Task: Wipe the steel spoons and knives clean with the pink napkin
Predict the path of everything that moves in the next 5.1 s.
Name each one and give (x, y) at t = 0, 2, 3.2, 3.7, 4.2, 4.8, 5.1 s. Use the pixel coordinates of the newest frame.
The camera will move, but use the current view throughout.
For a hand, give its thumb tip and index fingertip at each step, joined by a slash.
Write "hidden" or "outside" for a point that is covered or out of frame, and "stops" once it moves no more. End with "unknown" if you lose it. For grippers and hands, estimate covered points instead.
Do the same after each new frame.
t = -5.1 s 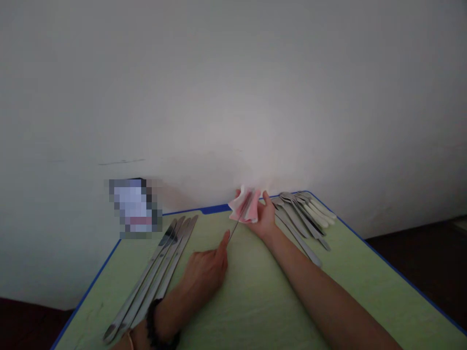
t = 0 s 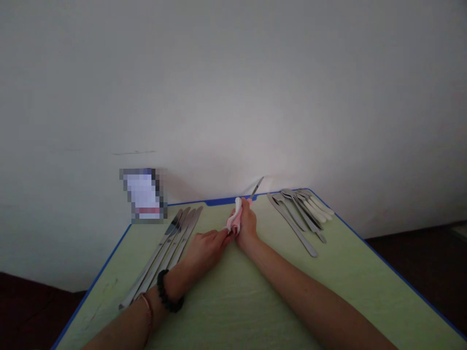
pink and white napkin: (235, 217) (256, 207) hidden (226, 227) (226, 226) (232, 227) (235, 233)
steel table knife: (237, 218) (242, 232) (236, 212) (240, 218) (263, 223) (285, 229) (285, 228)
left hand: (229, 237)/(225, 240) (231, 249)/(225, 258) (224, 241)/(217, 261) (232, 240)/(229, 256) (239, 247)/(235, 255) (236, 247)/(238, 226) (221, 240)/(227, 231)
right hand: (242, 198)/(237, 209) (265, 191)/(260, 196) unknown

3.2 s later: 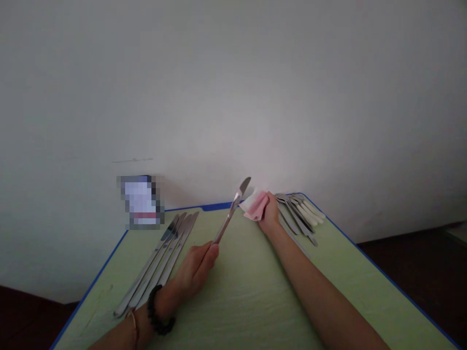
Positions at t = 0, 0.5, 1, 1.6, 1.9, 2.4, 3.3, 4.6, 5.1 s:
pink and white napkin: hidden (220, 231) (220, 230) (226, 231) (229, 237) (219, 223) (245, 206) (226, 213) (238, 209)
steel table knife: (229, 216) (233, 222) (256, 226) (278, 232) stops
steel table knife: (178, 253) (178, 253) (178, 253) (178, 253) (178, 253) (178, 253) (202, 246) (220, 223) (227, 233)
left hand: (218, 245)/(211, 265) (226, 244)/(223, 260) (232, 250)/(229, 259) (230, 251)/(233, 230) (215, 244)/(222, 235) (189, 252)/(195, 251) (191, 250)/(196, 254) (222, 235)/(223, 240) (226, 241)/(224, 253)

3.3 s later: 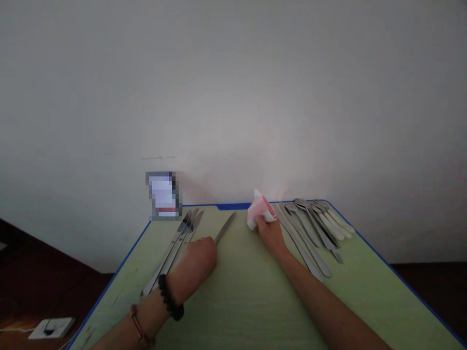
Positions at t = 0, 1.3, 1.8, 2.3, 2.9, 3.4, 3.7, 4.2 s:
pink and white napkin: (260, 209) (241, 215) (253, 212) (240, 219) (246, 218) (251, 216) (241, 220) (252, 213)
steel table knife: (215, 245) (234, 225) (240, 237) (235, 230) (240, 236) (241, 239) (238, 236) (241, 239)
left hand: (205, 247)/(209, 251) (235, 236)/(236, 241) (238, 244)/(236, 255) (237, 239)/(236, 250) (239, 243)/(236, 255) stops
right hand: (256, 215)/(253, 214) (241, 212)/(240, 212) (257, 200)/(249, 207) (247, 205)/(239, 223) (253, 203)/(245, 216) (256, 204)/(246, 224) (250, 205)/(245, 228) (256, 200)/(249, 215)

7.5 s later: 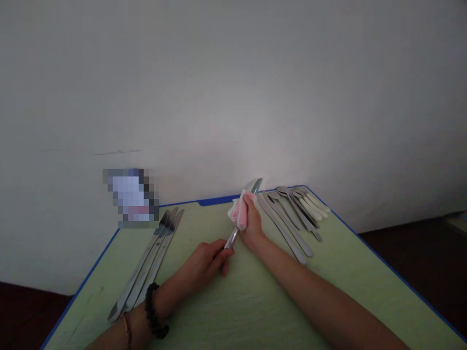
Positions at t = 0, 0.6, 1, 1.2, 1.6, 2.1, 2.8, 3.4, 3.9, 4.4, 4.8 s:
pink and white napkin: (241, 210) (226, 220) (227, 219) (226, 220) (228, 218) (225, 218) (226, 217) (224, 218) (224, 217) (226, 215) (228, 214)
steel table knife: (235, 232) (231, 216) (233, 214) (232, 213) (232, 217) (233, 215) (232, 214) (229, 217) (229, 217) (229, 223) (228, 229)
left hand: (231, 249)/(228, 266) (225, 242)/(218, 260) (226, 239)/(223, 261) (227, 240)/(221, 262) (228, 239)/(224, 257) (226, 238)/(224, 257) (222, 234)/(222, 252) (226, 235)/(224, 252) (225, 235)/(223, 252) (227, 243)/(223, 262) (229, 242)/(218, 265)
right hand: (243, 194)/(237, 207) (225, 205)/(224, 216) (225, 207)/(225, 218) (226, 206)/(226, 219) (233, 201)/(228, 218) (227, 205)/(227, 219) (221, 212)/(224, 219) (225, 204)/(227, 224) (223, 205)/(226, 224) (226, 203)/(228, 221) (230, 200)/(231, 217)

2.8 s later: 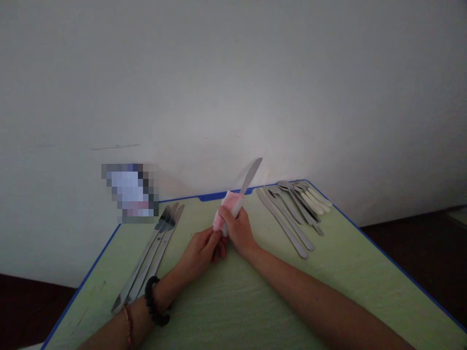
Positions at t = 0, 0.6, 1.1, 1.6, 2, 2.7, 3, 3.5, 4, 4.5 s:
pink and white napkin: (226, 212) (225, 213) (224, 212) (227, 210) (228, 209) (230, 205) (230, 204) (230, 203) (231, 199) (227, 206)
steel table knife: (233, 209) (230, 212) (230, 212) (229, 218) (229, 224) (225, 228) (228, 235) (225, 230) (223, 228) (225, 226)
left hand: (223, 229)/(223, 246) (226, 230)/(225, 247) (226, 230)/(224, 247) (228, 237)/(224, 256) (229, 236)/(219, 259) (228, 234)/(227, 246) (230, 241)/(228, 253) (229, 235)/(229, 245) (223, 226)/(226, 240) (225, 228)/(224, 244)
right hand: (221, 206)/(225, 214) (226, 199)/(227, 219) (223, 200)/(227, 219) (226, 198)/(229, 215) (230, 195)/(231, 211) (232, 193)/(234, 211) unknown

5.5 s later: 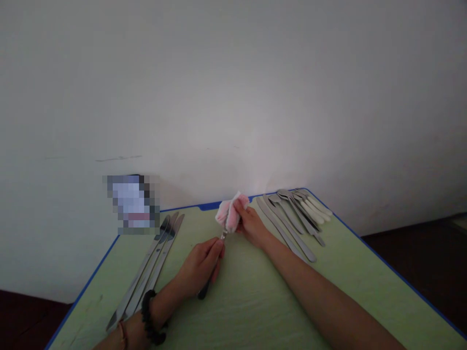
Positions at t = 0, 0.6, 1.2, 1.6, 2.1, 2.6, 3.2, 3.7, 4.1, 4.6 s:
pink and white napkin: (231, 212) (229, 214) (242, 206) (232, 213) (239, 207) (229, 215) (235, 211) stops
left hand: (224, 240)/(222, 259) (226, 241)/(226, 259) (229, 247)/(225, 267) (226, 243)/(224, 263) (229, 247)/(224, 266) stops
right hand: (236, 199)/(234, 215) (232, 203)/(232, 217) (251, 191)/(238, 200) (238, 198)/(232, 220) (247, 192)/(234, 204) (234, 200)/(235, 223) (244, 193)/(231, 208) (242, 194)/(232, 212) (240, 195)/(233, 211) (238, 198)/(233, 208)

